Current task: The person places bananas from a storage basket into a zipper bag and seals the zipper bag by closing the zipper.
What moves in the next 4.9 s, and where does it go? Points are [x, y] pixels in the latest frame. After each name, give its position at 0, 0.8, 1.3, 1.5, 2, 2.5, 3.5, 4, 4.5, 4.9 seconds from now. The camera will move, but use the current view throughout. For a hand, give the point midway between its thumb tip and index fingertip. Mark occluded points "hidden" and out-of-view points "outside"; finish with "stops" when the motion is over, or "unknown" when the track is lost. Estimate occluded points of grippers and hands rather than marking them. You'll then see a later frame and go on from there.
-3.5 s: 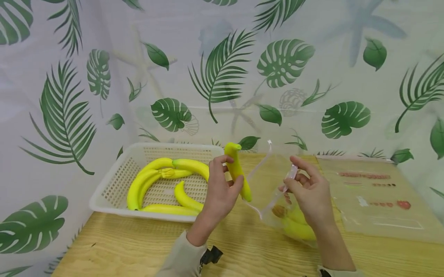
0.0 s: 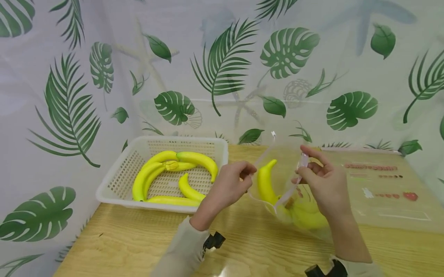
yellow banana: [265, 182] [291, 153] [293, 171] [299, 176] [302, 176] hidden hidden hidden hidden hidden
clear printed zipper bag: [291, 192] [302, 161] [306, 170] [312, 174] [311, 184] [303, 189] [295, 192] [289, 192] stops
left hand: [258, 170] [277, 132] [272, 143] [272, 150] [264, 165] [256, 173] [254, 174] [228, 160] [189, 160] [178, 162]
right hand: [297, 155] [342, 127] [340, 128] [339, 128] [311, 140] [296, 147] [284, 159] [282, 161] stops

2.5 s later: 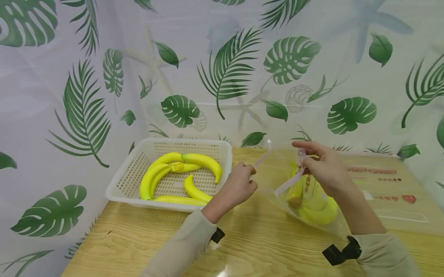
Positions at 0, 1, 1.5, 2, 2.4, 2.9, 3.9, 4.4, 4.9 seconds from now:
small yellow banana: [194, 192] [194, 192] [194, 192] [194, 192] [194, 192] [194, 192] [194, 192] [210, 180] [211, 176]
clear printed zipper bag: [304, 189] [296, 193] [291, 192] [289, 191] [289, 191] [290, 193] [292, 195] stops
left hand: [259, 174] [257, 175] [232, 162] [194, 162] [183, 163] [169, 168] [205, 165] [218, 182] [219, 180]
right hand: [298, 149] [286, 161] [284, 163] [282, 163] [283, 165] [283, 166] [287, 170] [286, 173] [285, 173]

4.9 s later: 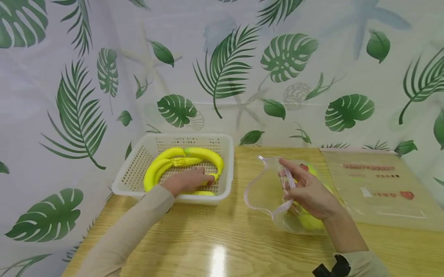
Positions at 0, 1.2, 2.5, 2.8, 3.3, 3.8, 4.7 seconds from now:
small yellow banana: [207, 178] [218, 163] [248, 184] [247, 185] [247, 185] [249, 190] [263, 198]
left hand: [217, 180] [229, 148] [255, 173] [256, 177] [257, 175] [252, 172] [257, 181]
right hand: [283, 173] [281, 173] [287, 170] [289, 170] [291, 170] [295, 169] [298, 167]

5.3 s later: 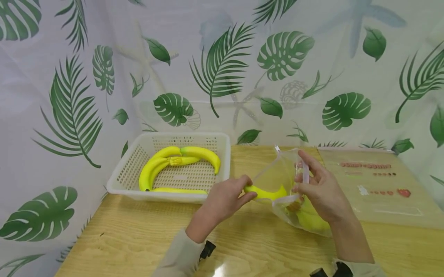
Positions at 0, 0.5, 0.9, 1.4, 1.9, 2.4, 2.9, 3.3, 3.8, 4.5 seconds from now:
small yellow banana: [266, 194] [272, 199] [273, 197] [278, 184] [288, 156] [295, 178] [299, 184] [303, 195] [302, 198] [300, 204]
clear printed zipper bag: [293, 194] [295, 193] [301, 190] [297, 184] [292, 167] [290, 176] [299, 183] [293, 183] [293, 181] [290, 185]
left hand: [257, 187] [260, 190] [261, 179] [266, 159] [274, 129] [267, 132] [275, 161] [269, 159] [258, 152] [251, 145]
right hand: [296, 164] [297, 165] [303, 158] [316, 144] [327, 140] [319, 145] [334, 151] [348, 147] [348, 152] [359, 158]

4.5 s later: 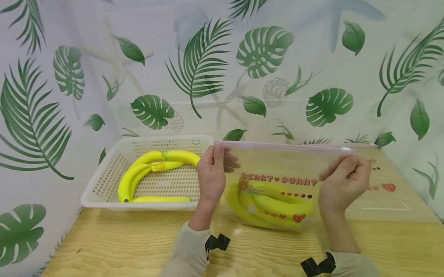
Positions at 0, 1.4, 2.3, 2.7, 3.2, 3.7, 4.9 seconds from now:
clear printed zipper bag: [275, 187] [273, 194] [273, 194] [276, 195] [275, 198] [276, 199] [281, 200]
left hand: [232, 147] [316, 153] [323, 160] [318, 162] [307, 162] [304, 163] [296, 163]
right hand: [342, 155] [335, 155] [332, 156] [332, 157] [336, 157] [339, 159] [345, 161]

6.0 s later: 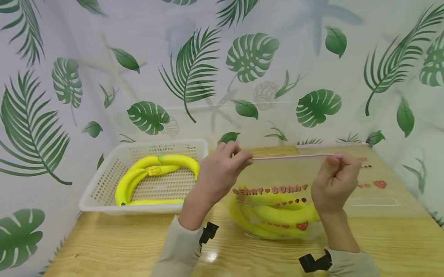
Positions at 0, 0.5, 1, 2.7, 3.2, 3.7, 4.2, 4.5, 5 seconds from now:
small yellow banana: hidden hidden hidden [283, 162] [262, 173] [262, 173] [266, 169] stops
clear printed zipper bag: [271, 196] [275, 195] [277, 195] [272, 166] [260, 178] [259, 180] stops
left hand: [256, 159] [238, 157] [228, 156] [247, 173] [239, 172] [240, 173] [253, 178] stops
right hand: [329, 156] [334, 154] [340, 153] unknown

